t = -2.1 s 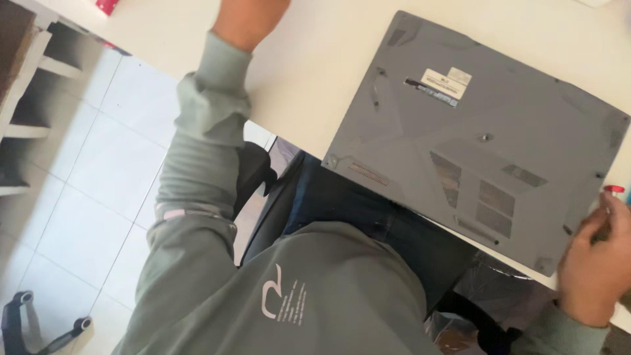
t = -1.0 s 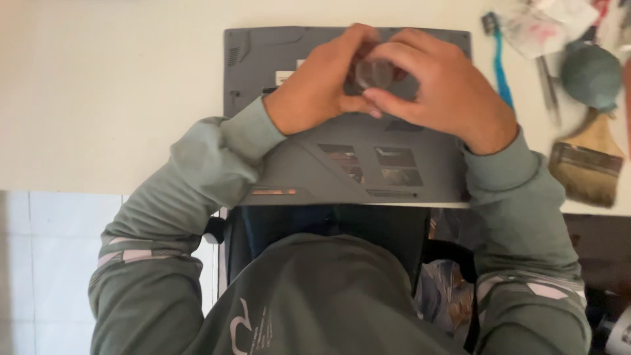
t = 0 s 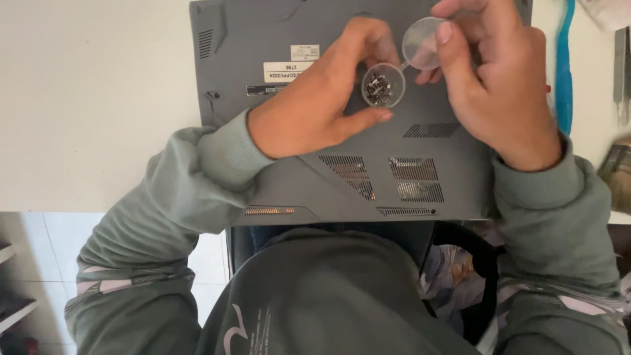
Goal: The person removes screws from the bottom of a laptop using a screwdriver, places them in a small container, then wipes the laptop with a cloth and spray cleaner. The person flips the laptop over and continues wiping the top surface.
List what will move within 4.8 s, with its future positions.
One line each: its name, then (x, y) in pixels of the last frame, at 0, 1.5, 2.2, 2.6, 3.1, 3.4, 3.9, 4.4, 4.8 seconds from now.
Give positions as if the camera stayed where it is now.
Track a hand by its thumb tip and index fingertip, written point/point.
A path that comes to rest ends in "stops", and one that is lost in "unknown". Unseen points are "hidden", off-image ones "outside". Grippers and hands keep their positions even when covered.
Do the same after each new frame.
small clear plastic screw container with hinged lid: (385, 85) (356, 162) (343, 155) (342, 162) (351, 143) (353, 173) (334, 273) (345, 282) (358, 285)
silver precision screwdriver with red cap: (548, 91) (393, 171) (422, 151) (428, 150) (446, 161) (484, 184) (460, 299) (468, 323) (478, 332)
left hand: (383, 120)/(392, 42) (360, 177)/(375, 125) (343, 169)/(357, 118) (347, 174)/(352, 124) (354, 158)/(355, 102) (364, 189)/(339, 122) (347, 272)/(314, 243) (354, 282)/(332, 258) (357, 283)/(344, 266)
right hand: (445, 28)/(443, 12) (383, 173)/(409, 169) (388, 149)/(415, 128) (398, 160)/(408, 134) (400, 154)/(424, 118) (447, 186)/(437, 154) (409, 263)/(404, 249) (407, 289)/(402, 266) (419, 298)/(418, 274)

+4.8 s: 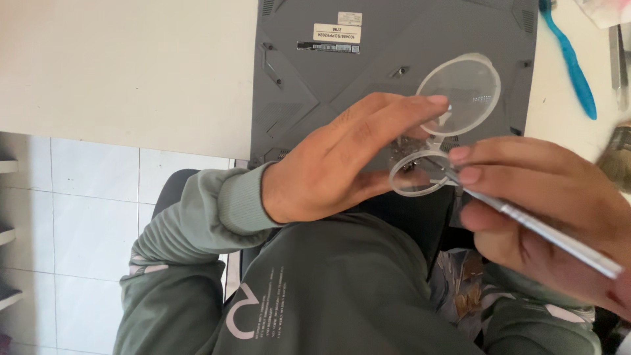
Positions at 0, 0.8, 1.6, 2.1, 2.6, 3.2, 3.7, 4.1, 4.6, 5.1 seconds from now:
small clear plastic screw container with hinged lid: (419, 162) (426, 167) (430, 169) (431, 167) (432, 165) (437, 164) (440, 162) stops
silver precision screwdriver with red cap: (532, 223) (520, 226) (517, 221) (522, 219) (532, 216) (522, 221) (549, 216) (540, 228) (549, 227) (550, 223)
left hand: (409, 184)/(420, 111) (416, 192)/(432, 115) (416, 193)/(436, 115) (420, 193)/(439, 113) (422, 194)/(442, 112) (425, 193)/(448, 109) (429, 192)/(453, 108) (430, 193)/(451, 112) (430, 192)/(454, 111) (431, 194)/(455, 108)
right hand: (468, 207)/(470, 173) (452, 222)/(461, 188) (452, 218)/(464, 175) (455, 214)/(469, 177) (457, 208)/(470, 166) (458, 221)/(472, 179) (470, 212)/(476, 163) (471, 224)/(484, 183) (485, 219)/(497, 181) (474, 222)/(483, 173)

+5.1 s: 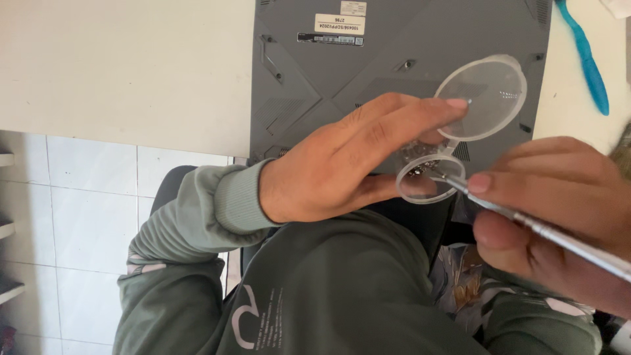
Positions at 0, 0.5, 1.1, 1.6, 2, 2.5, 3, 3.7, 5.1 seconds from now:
small clear plastic screw container with hinged lid: (429, 165) (430, 161) (433, 156) (436, 152) (437, 152) (438, 148) (438, 146) (439, 142) (441, 134)
silver precision screwdriver with red cap: (540, 228) (549, 233) (553, 227) (556, 213) (560, 219) (547, 219) (559, 217) (535, 210) (557, 225)
left hand: (419, 197)/(442, 110) (420, 196)/(445, 103) (423, 191)/(451, 100) (425, 191)/(452, 96) (426, 191)/(454, 97) (426, 186)/(455, 92) (427, 185)/(456, 88) (427, 183)/(457, 83) (424, 175)/(456, 78)
right hand: (463, 225)/(473, 175) (474, 226)/(489, 185) (483, 227)/(501, 179) (487, 215)/(502, 163) (492, 210)/(512, 168) (481, 226)/(489, 174) (491, 230)/(497, 163) (467, 221)/(478, 170) (465, 230)/(474, 181)

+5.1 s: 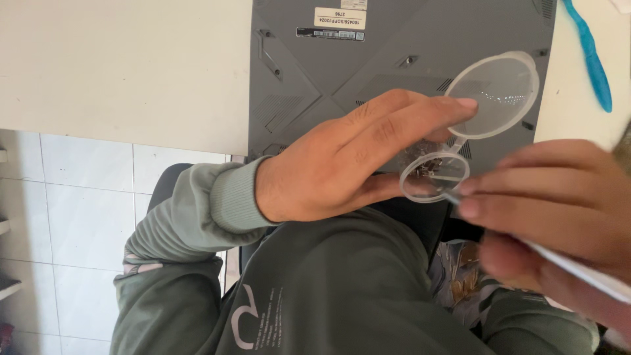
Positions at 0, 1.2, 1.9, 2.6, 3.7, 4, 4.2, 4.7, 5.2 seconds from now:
silver precision screwdriver with red cap: (547, 254) (547, 241) (551, 241) (581, 264) (551, 245) (565, 247) (549, 236) (574, 245) (591, 255)
right hand: (457, 253)/(466, 206) (465, 235)/(472, 195) (459, 228)/(470, 184) (471, 272)/(457, 199) (468, 242)/(481, 199) (474, 250)/(488, 194) (473, 229)/(484, 188) (511, 211)/(509, 190) (508, 232)/(525, 195)

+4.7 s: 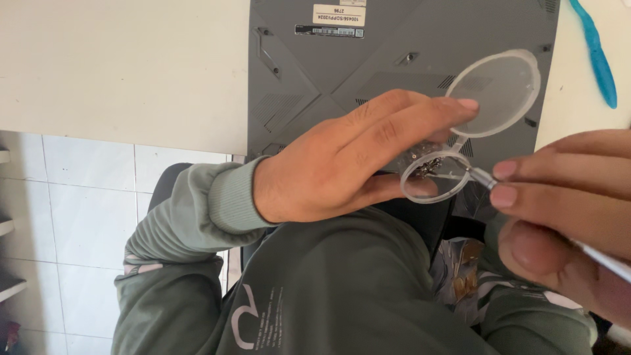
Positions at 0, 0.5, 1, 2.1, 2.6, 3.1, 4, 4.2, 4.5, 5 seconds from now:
small clear plastic screw container with hinged lid: (434, 163) (436, 160) (432, 154) (431, 151) (431, 155) (433, 155) (433, 160) (432, 160) (435, 162) (406, 159)
silver precision screwdriver with red cap: (577, 245) (595, 254) (552, 179) (552, 184) (512, 217) (535, 228) (525, 214) (528, 215) (541, 225) (505, 196)
left hand: (422, 198)/(452, 109) (425, 196)/(453, 109) (419, 188)/(446, 95) (416, 184)/(440, 94) (420, 187)/(445, 100) (420, 189)/(447, 101) (421, 193)/(450, 106) (423, 193)/(451, 108) (422, 193)/(454, 109) (395, 182)/(413, 117)
right hand: (512, 210)/(510, 188) (509, 231)/(527, 193) (461, 203)/(476, 155) (471, 168)/(459, 138) (453, 220)/(457, 171) (456, 235)/(460, 179) (438, 210)/(450, 185) (450, 208)/(481, 206) (465, 231)/(472, 173) (442, 196)/(446, 154)

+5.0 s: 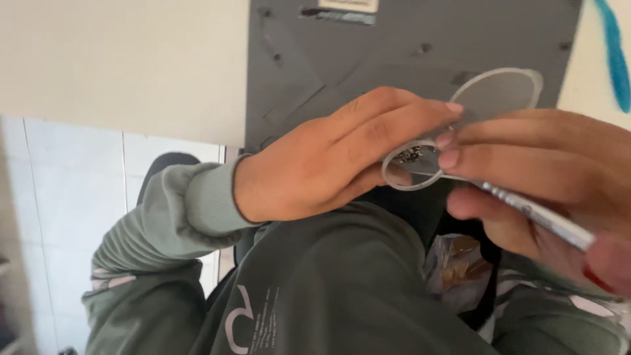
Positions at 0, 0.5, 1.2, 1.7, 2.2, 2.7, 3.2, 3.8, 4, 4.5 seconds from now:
small clear plastic screw container with hinged lid: (416, 160) (377, 132) (381, 76) stops
silver precision screwdriver with red cap: (523, 206) (443, 129) (466, 80) (469, 60) (430, 77) (440, 63) (468, 60) (429, 60) (447, 58) (488, 61)
left hand: (400, 183)/(429, 115) (368, 153)/(379, 91) (365, 114)/(358, 95) (352, 97)/(356, 71) (331, 97)/(346, 64) (350, 102)/(359, 62) (356, 100)/(361, 62) (361, 96)/(369, 64) (362, 99)/(370, 63) (387, 100)/(384, 72)
right hand: (451, 201)/(460, 157) (416, 149)/(424, 103) (422, 116)/(411, 82) (430, 99)/(413, 52) (419, 120)/(422, 64) (428, 107)/(442, 45) (442, 102)/(454, 42) (410, 94)/(418, 41) (422, 99)/(435, 40) (457, 88)/(446, 57)

